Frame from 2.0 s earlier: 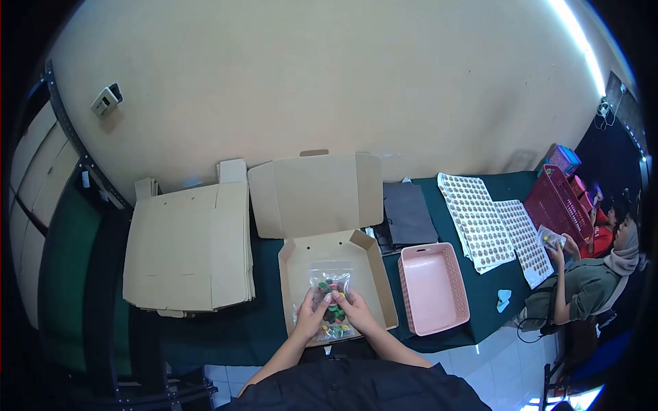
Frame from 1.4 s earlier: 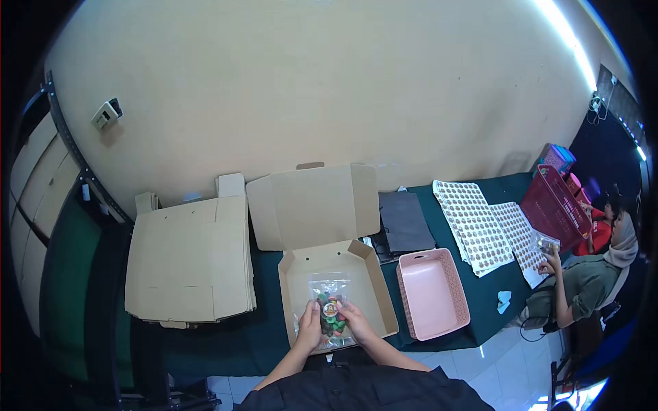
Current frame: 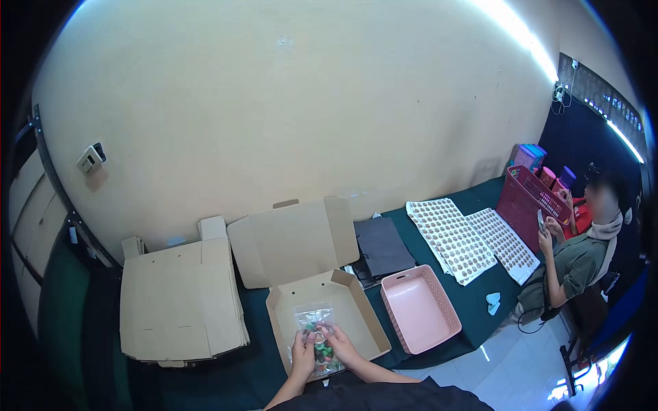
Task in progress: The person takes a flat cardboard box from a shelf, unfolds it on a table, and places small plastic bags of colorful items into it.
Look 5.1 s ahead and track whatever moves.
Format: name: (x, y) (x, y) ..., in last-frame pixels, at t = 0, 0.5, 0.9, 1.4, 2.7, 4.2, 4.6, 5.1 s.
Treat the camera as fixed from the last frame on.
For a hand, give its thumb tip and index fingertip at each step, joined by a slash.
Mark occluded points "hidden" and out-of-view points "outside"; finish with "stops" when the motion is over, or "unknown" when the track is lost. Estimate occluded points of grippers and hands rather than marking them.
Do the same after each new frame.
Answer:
clear zip bag of mostly green and red items: (319, 338) (318, 337) (316, 337) (318, 338) (323, 334) (329, 342) (332, 349) (326, 337)
left hand: (311, 335)/(311, 332) (313, 336)/(312, 332) (312, 336)/(309, 332) (320, 342)/(311, 331) (329, 343)/(315, 326) (325, 343)/(314, 331) (310, 338)/(315, 332) (326, 346)/(316, 331)
right hand: (323, 331)/(320, 325) (322, 333)/(319, 326) (321, 334)/(318, 327) (324, 334)/(318, 331) (329, 333)/(322, 328) (337, 331)/(332, 331) (340, 329)/(328, 330) (321, 336)/(326, 318)

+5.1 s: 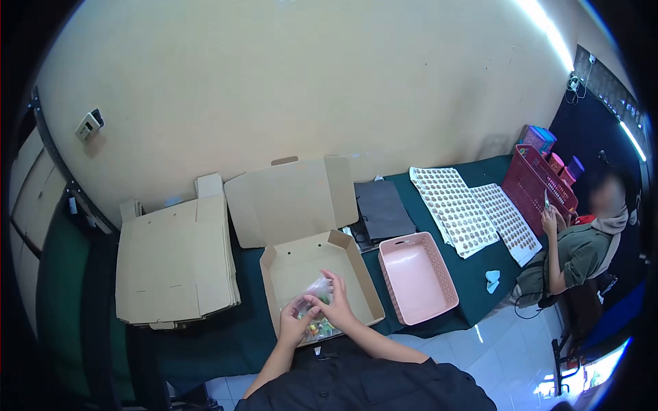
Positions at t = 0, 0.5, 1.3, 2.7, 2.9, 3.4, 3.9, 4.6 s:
clear zip bag of mostly green and red items: (317, 298) (309, 313) (310, 308) (315, 292) (312, 296) (314, 300) (320, 311) (307, 300)
left hand: (316, 308)/(307, 291) (290, 298)/(297, 297) (291, 299)/(296, 294) (316, 301)/(316, 293) (309, 302)/(309, 295) (302, 301)/(311, 298) (308, 304)/(305, 298) (312, 303)/(304, 287)
right hand: (311, 297)/(318, 279) (315, 291)/(311, 296) (321, 291)/(311, 293) (324, 290)/(319, 283) (319, 297)/(311, 294) (320, 293)/(313, 295) (318, 301)/(313, 301) (312, 305)/(307, 288)

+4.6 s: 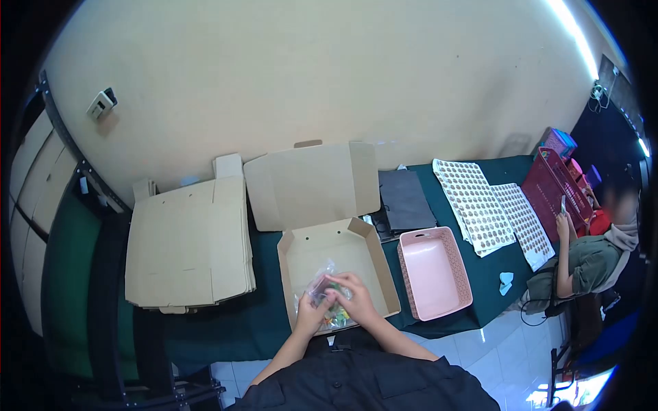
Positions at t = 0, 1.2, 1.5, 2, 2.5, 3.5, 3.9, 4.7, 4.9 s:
clear zip bag of mostly green and red items: (326, 290) (356, 282) (372, 268) (366, 283) (362, 284) (345, 290) (348, 292) stops
left hand: (332, 294)/(324, 277) (303, 285)/(302, 273) (317, 301)/(310, 293) (324, 308)/(310, 300) (326, 311)/(309, 298) (324, 318)/(308, 297) (328, 315)/(323, 300) stops
right hand: (331, 296)/(328, 278) (362, 275)/(352, 275) (372, 282)/(379, 271) (368, 293)/(374, 273) (368, 295)/(370, 276) (334, 309)/(335, 299) (346, 303)/(346, 297) (349, 302)/(348, 300) (356, 298)/(368, 276)

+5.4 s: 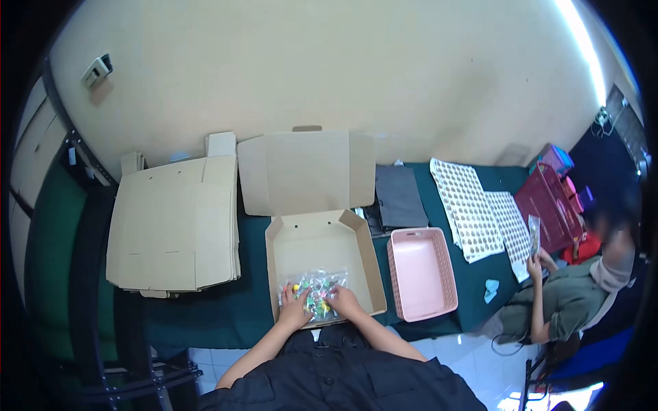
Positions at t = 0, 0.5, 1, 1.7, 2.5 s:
clear zip bag of yellow and multicolored items: (535, 235) (535, 235) (415, 289) (336, 276) (315, 347)
left hand: (313, 314)/(308, 288) (312, 315)/(309, 291) (309, 299)/(307, 282) (318, 282)/(317, 277) (306, 281)/(303, 279)
right hand: (326, 299)/(333, 294) (327, 296)/(338, 295) (416, 293)/(427, 290) (325, 284)/(325, 276) (313, 282)/(308, 277)

